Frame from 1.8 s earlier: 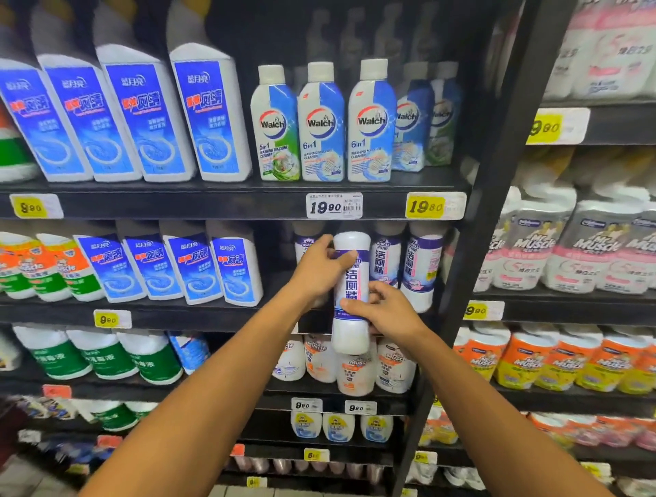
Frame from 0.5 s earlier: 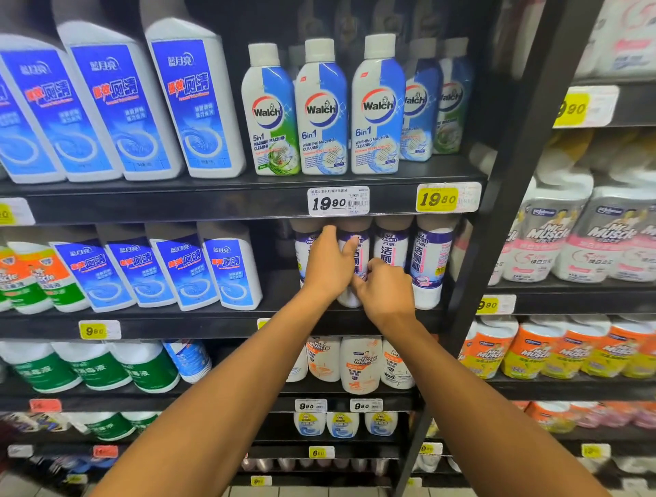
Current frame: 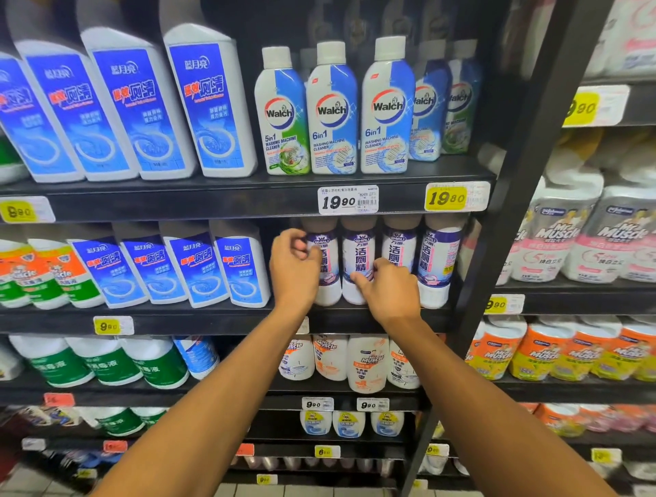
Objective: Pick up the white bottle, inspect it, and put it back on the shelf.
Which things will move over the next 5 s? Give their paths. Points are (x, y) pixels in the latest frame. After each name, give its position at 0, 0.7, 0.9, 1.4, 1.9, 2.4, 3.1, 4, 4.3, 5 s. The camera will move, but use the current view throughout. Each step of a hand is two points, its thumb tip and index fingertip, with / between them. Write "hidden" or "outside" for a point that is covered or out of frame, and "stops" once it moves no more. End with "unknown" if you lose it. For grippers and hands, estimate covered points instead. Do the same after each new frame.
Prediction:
white bottle with purple label: (399, 251) (399, 251) (399, 255) (397, 255) (398, 256) (402, 269) (373, 310) (366, 301) (392, 273) (414, 266)
left hand: (313, 250)/(306, 236) (335, 280)/(318, 253) (334, 279)/(317, 254) (388, 268)/(373, 237) (395, 272)/(388, 245) (415, 259)/(393, 253) (379, 291)/(371, 292) (365, 271)/(369, 283) (394, 216)/(398, 244) (439, 209)/(418, 237)
right hand: (353, 271)/(374, 276) (357, 272)/(372, 266) (387, 270)/(400, 274) (386, 275)/(407, 273) (389, 280)/(411, 273) (390, 293)/(408, 291) (368, 342)/(366, 320) (358, 352)/(352, 319) (411, 292)/(376, 290) (453, 295)/(392, 290)

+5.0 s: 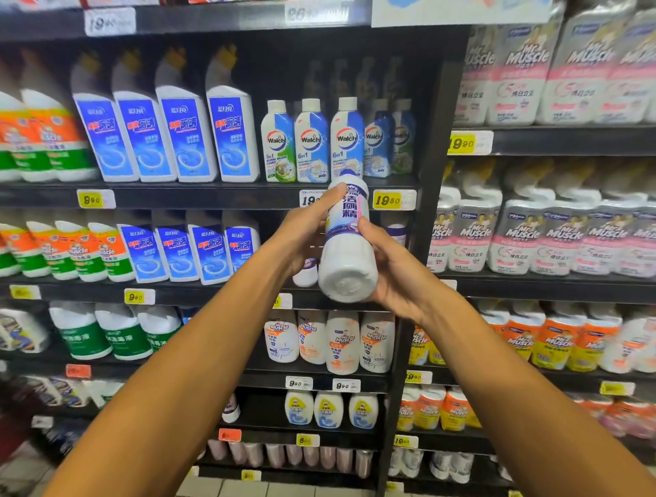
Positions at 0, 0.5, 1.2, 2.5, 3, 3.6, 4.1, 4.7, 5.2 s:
white bottle with purple label: (347, 231) (338, 219) (346, 208) (313, 209) (308, 205) (316, 210) (315, 215) (313, 218) (324, 222)
left hand: (352, 190)/(353, 216) (337, 203)/(342, 196) (337, 236)/(344, 174) (297, 181)/(319, 174) (308, 163)/(317, 162) (310, 156)/(325, 161) (310, 163)/(327, 182) (308, 180)/(318, 162) (308, 225)/(322, 173)
right hand: (350, 228)/(331, 241) (329, 265)/(327, 240) (328, 250)/(334, 208) (310, 270)/(300, 244) (302, 256)/(313, 231) (306, 240)/(304, 234) (316, 190)/(290, 211) (302, 260)/(303, 239) (312, 269)/(318, 234)

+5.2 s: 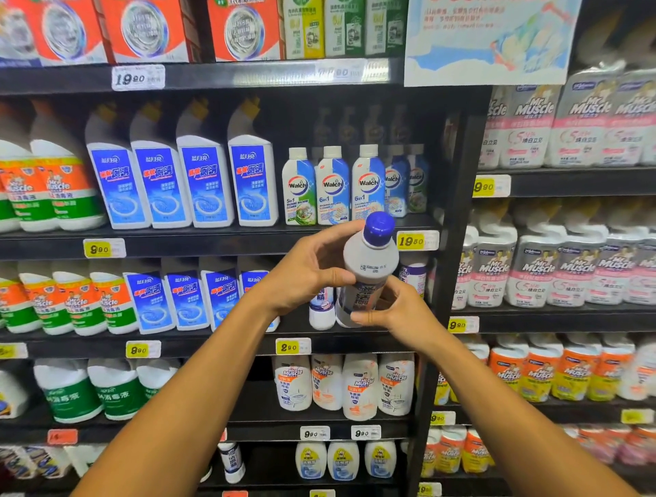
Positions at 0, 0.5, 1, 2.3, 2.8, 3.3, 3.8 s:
white bottle with purple label: (366, 272) (351, 295) (374, 329) (383, 289) (384, 288) (380, 290) (377, 289)
left hand: (355, 277)/(368, 224) (343, 272)/(350, 249) (375, 303)/(372, 295) (380, 268)/(373, 271) (385, 270)/(382, 270) (324, 280)/(318, 270) (327, 312)/(319, 292)
right hand: (351, 318)/(356, 282) (345, 338)/(344, 312) (366, 357)/(374, 342) (379, 299)/(393, 289) (380, 301)/(395, 293) (379, 302)/(394, 297) (378, 301)/(389, 298)

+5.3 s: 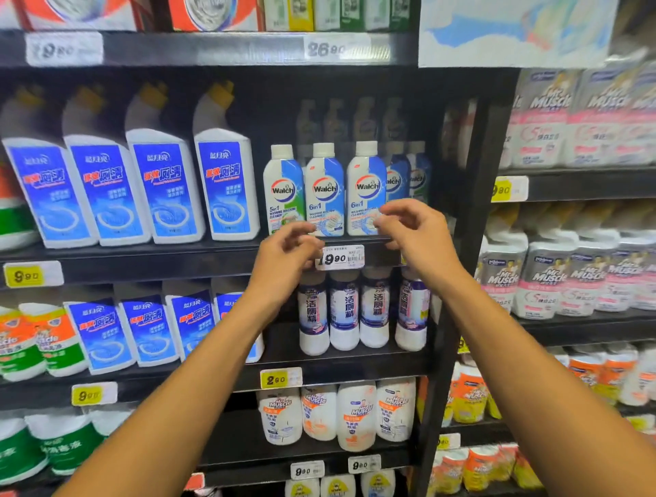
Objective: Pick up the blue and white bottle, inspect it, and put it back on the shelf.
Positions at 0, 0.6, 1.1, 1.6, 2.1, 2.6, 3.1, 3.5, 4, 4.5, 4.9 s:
blue and white Walch bottle: (366, 192) (365, 193) (376, 194) (382, 280) (386, 309) (382, 309) (363, 305) (362, 298) (367, 298) (372, 301) (365, 307)
left hand: (316, 239)/(317, 227) (326, 208)/(327, 199) (352, 202)/(348, 195) (375, 271)/(370, 268) (374, 304)/(369, 294) (373, 309)/(365, 288) (368, 300)/(362, 284) (345, 285)/(351, 265) (366, 290)/(352, 259) (368, 303)/(359, 256) (362, 309)/(351, 259)
right hand: (380, 220)/(381, 210) (351, 219)/(369, 205) (369, 218)/(382, 210) (409, 287)/(384, 293) (417, 319)/(392, 317) (403, 341)/(392, 311) (392, 334)/(389, 308) (396, 342)/(388, 305) (387, 351)/(386, 314) (375, 340)/(385, 297) (370, 353)/(381, 307)

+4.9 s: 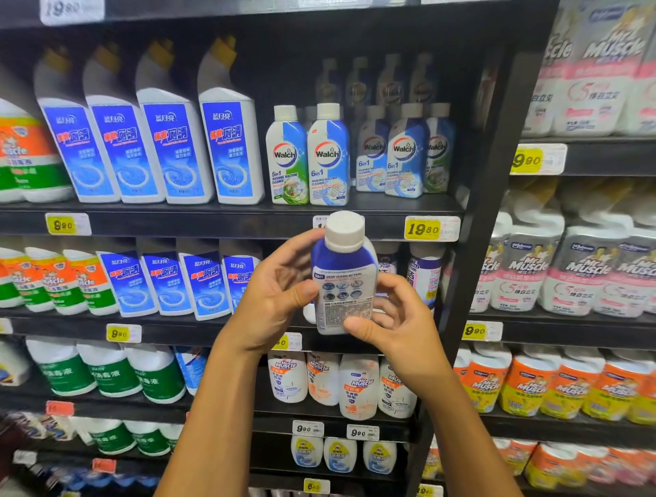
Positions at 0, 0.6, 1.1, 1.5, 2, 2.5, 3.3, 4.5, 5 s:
blue and white Walch bottle: (344, 277) (343, 255) (351, 249) (374, 234) (382, 156) (376, 157) (370, 156) stops
blue and white Walch bottle: (328, 157) (328, 157) (328, 157) (328, 157) (328, 157) (328, 157) (328, 155) (315, 232) (322, 281)
left hand: (326, 276)/(329, 225) (318, 240)/(354, 236) (334, 238)/(356, 231) (383, 229)/(357, 209) (360, 143)/(360, 138) (363, 131)/(362, 132) (323, 137)/(316, 100) (293, 218)/(292, 200) (302, 267)/(308, 260)
right hand: (344, 324)/(362, 279) (357, 266)/(342, 274) (381, 254)/(359, 264) (372, 263)/(382, 237) (388, 185)/(386, 163) (382, 181)/(384, 166) (391, 160)/(407, 134) (325, 252)/(321, 233) (339, 286)/(323, 276)

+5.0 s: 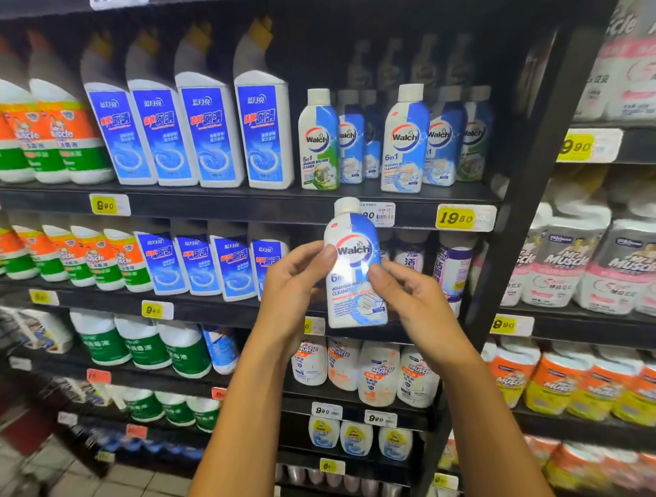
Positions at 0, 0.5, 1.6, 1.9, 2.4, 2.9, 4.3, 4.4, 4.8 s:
blue and white Walch bottle: (354, 266) (365, 267) (378, 256) (378, 247) (388, 220) (376, 217) (384, 194) (378, 189) (380, 187)
left hand: (334, 251)/(339, 245) (348, 265)/(343, 234) (352, 238)/(351, 220) (353, 243)/(351, 212) (362, 227)/(351, 210) (358, 211)/(369, 202) (355, 224)/(354, 171) (358, 216)/(353, 172) (346, 178)/(360, 183)
right hand: (371, 271)/(355, 261) (380, 277)/(374, 244) (383, 255)/(380, 237) (387, 259)/(384, 231) (381, 238)/(390, 219) (385, 245)/(389, 219) (381, 239)/(383, 201) (381, 237)/(383, 201) (393, 208)/(387, 176)

